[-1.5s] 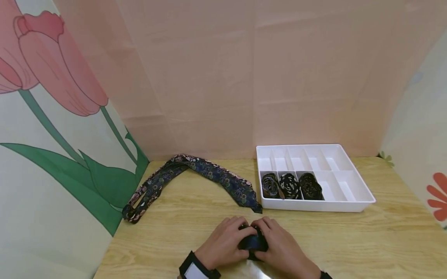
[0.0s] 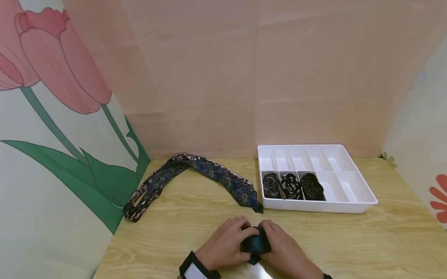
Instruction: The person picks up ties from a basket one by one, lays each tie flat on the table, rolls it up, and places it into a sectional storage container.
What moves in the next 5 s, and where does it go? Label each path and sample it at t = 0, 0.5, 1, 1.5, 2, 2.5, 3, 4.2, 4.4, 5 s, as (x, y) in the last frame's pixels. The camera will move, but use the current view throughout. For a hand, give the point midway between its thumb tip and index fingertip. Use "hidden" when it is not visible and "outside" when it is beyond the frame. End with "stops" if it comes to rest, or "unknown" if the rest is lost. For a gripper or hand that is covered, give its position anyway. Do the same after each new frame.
dark green rolled tie: (256, 243) (258, 242) (257, 239) (252, 233) (255, 236) (255, 236) (256, 235) (272, 170) (272, 165) (270, 155)
left hand: (269, 244) (267, 231) (270, 238) (267, 232) (267, 237) (265, 236) (260, 228) (270, 188) (275, 187) (276, 187)
right hand: (268, 243) (270, 245) (270, 240) (268, 237) (266, 232) (265, 238) (264, 237) (283, 168) (284, 162) (283, 154)

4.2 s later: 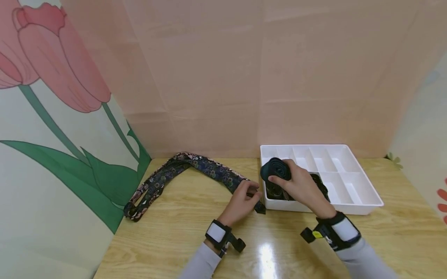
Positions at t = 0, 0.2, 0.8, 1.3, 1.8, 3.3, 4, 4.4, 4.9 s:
dark green rolled tie: (275, 170) (275, 166) (273, 155) (269, 153) (269, 154) (268, 158) stops
left hand: (273, 189) (278, 188) (279, 188) (279, 188) (279, 188) (279, 189) (279, 189) (279, 189) (261, 185)
right hand: (287, 168) (287, 163) (286, 155) (283, 156) (281, 157) (281, 160) (282, 162) (281, 161) (270, 166)

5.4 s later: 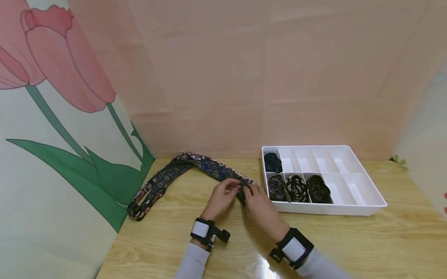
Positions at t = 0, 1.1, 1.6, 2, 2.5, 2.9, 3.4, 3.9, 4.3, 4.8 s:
navy patterned tie: (210, 167) (209, 169) (211, 179) (222, 193) (227, 196) (233, 202) (241, 206) (258, 218) (276, 222) (284, 223)
left hand: (250, 185) (247, 192) (245, 193) (237, 195) (216, 192) (205, 193) (210, 197) (218, 203) (210, 201) (193, 200)
right hand: (258, 195) (262, 199) (273, 204) (299, 210) (323, 216) (336, 220) (347, 218) (373, 217) (401, 231) (409, 231)

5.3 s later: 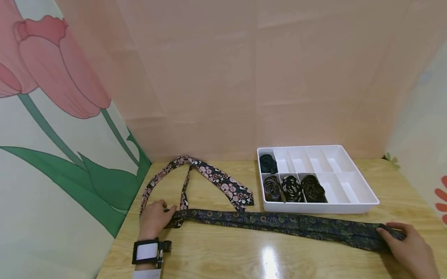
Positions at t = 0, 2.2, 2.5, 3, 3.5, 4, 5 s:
navy patterned tie: (279, 222) (287, 231) (288, 231) stops
left hand: (183, 210) (189, 223) (185, 222) (181, 223) (183, 224) (188, 224) (200, 223)

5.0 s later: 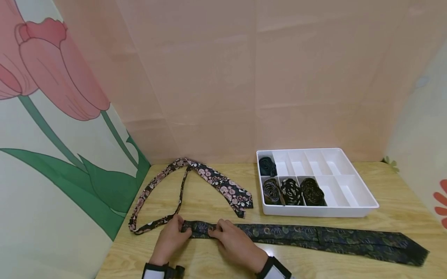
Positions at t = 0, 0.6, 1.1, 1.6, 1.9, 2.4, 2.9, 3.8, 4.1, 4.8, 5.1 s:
left hand: (199, 226) (204, 225) (212, 227) (213, 231) (210, 232) (211, 234) (213, 236) (221, 237) (224, 237) (228, 238) (230, 238)
right hand: (223, 237) (226, 239) (226, 239) (226, 240) (223, 239) (213, 231) (215, 233) (221, 234) (225, 234) (230, 235) (231, 237)

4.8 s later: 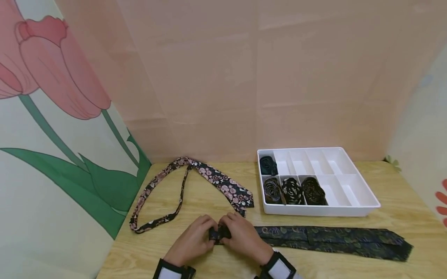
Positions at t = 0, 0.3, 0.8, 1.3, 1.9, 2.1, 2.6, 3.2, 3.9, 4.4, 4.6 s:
left hand: (228, 237) (230, 237) (231, 241) (233, 241) (235, 243) (237, 242) (240, 242) (242, 244) (244, 243) stops
right hand: (231, 234) (232, 236) (232, 237) (234, 238) (236, 238) (237, 239) (241, 238) (243, 241) (244, 241) stops

